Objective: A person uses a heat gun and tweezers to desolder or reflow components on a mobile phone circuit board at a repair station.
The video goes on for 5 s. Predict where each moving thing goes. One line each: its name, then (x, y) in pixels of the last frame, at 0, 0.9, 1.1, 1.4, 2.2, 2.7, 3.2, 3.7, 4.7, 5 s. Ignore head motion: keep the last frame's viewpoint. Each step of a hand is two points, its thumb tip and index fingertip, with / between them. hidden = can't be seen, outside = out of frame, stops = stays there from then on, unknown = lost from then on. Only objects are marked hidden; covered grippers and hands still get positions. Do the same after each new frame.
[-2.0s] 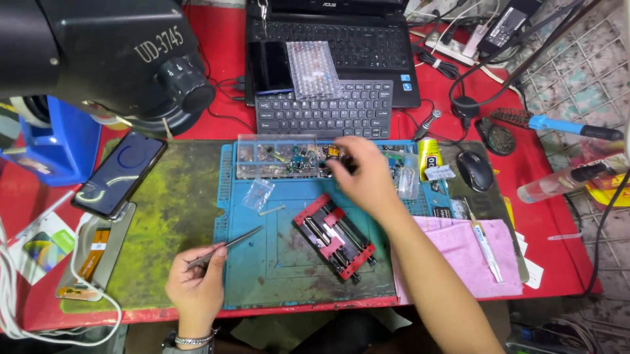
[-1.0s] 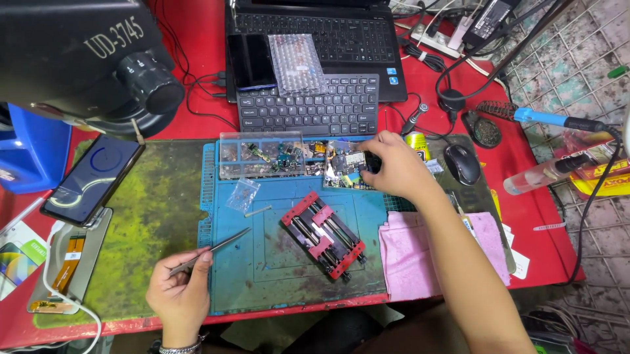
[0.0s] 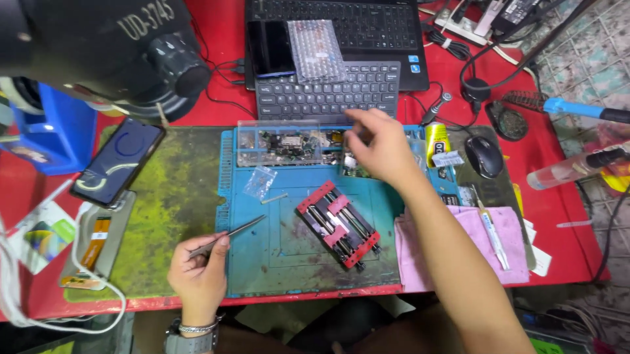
blue circuit board: hidden (395, 153) (394, 155) (345, 148) (249, 137) stops
small dark green circuit board: hidden hidden hidden hidden (398, 147) (401, 151) (392, 134) (266, 142) stops
right hand: (349, 135)/(345, 114) (388, 169)/(405, 164) (396, 171)/(408, 161) (357, 168)/(364, 147) (419, 145)/(423, 151) (399, 168)/(399, 159) (405, 157)/(408, 156) (332, 125)/(330, 116) (411, 202)/(412, 200) (410, 220)/(405, 220)

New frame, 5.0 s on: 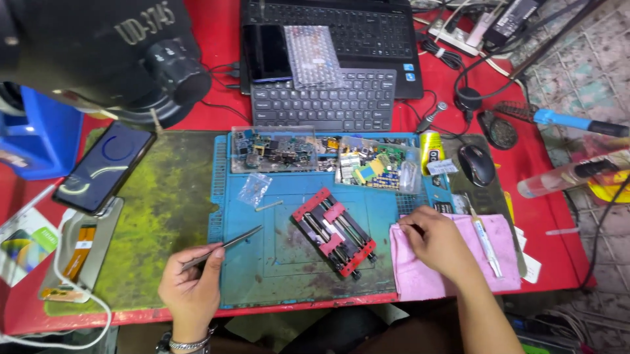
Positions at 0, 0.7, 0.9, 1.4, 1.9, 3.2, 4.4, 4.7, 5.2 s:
circuit board with yellow and blue patches: (368, 172) (368, 172) (368, 172) (368, 172) (370, 172) (370, 161) (304, 155) (294, 152) (294, 152)
right hand: (405, 227)/(400, 227) (407, 191)/(398, 182) (395, 169)/(379, 153) (391, 170)/(376, 154) (390, 171)/(381, 157) (393, 171)/(392, 172) (326, 149)/(324, 148) (342, 142)/(340, 131) (394, 186)/(390, 169)

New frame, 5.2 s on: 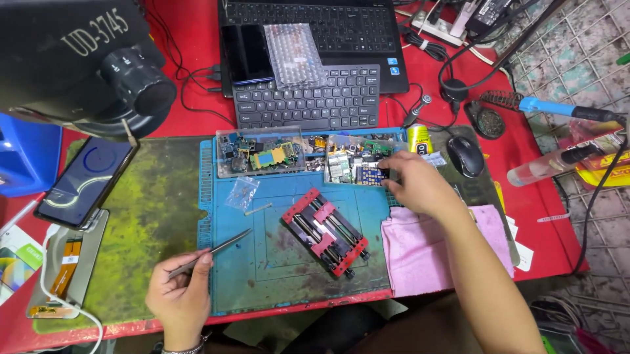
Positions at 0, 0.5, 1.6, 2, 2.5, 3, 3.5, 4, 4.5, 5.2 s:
black keypad circuit board: (372, 175) (371, 170) (385, 237) (384, 232) (323, 187) (260, 164) stops
green circuit board with orange flex cable: (340, 167) (340, 167) (340, 167) (340, 167) (340, 167) (340, 167) (340, 167) (345, 171) (386, 223) (392, 235)
right hand: (384, 182)/(380, 166) (392, 179)/(393, 180) (404, 249)/(407, 244) (402, 243)/(407, 240) (337, 194)/(337, 192) (328, 170)/(325, 164) (376, 170)/(373, 155) (355, 158)/(351, 163) (401, 247)/(398, 244) (400, 260)/(402, 256)

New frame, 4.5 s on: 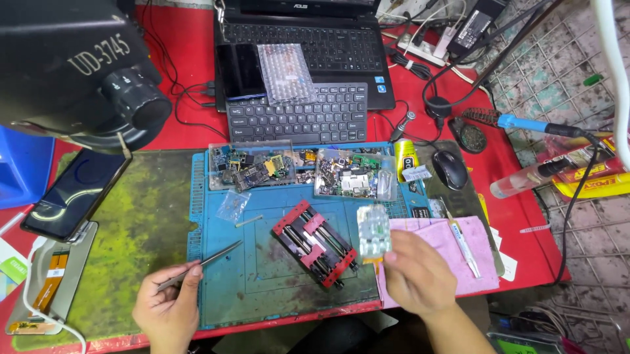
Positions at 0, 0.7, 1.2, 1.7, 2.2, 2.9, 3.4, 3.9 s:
green circuit board with orange flex cable: (373, 232) (379, 243) (382, 233) (342, 212) (226, 163) stops
right hand: (388, 255)/(385, 252) (388, 269)/(389, 264) (405, 238)/(405, 228) (359, 211)/(359, 216) (328, 156)/(327, 151) (364, 190)/(363, 172) (366, 192)/(369, 175) (384, 194)/(386, 194)

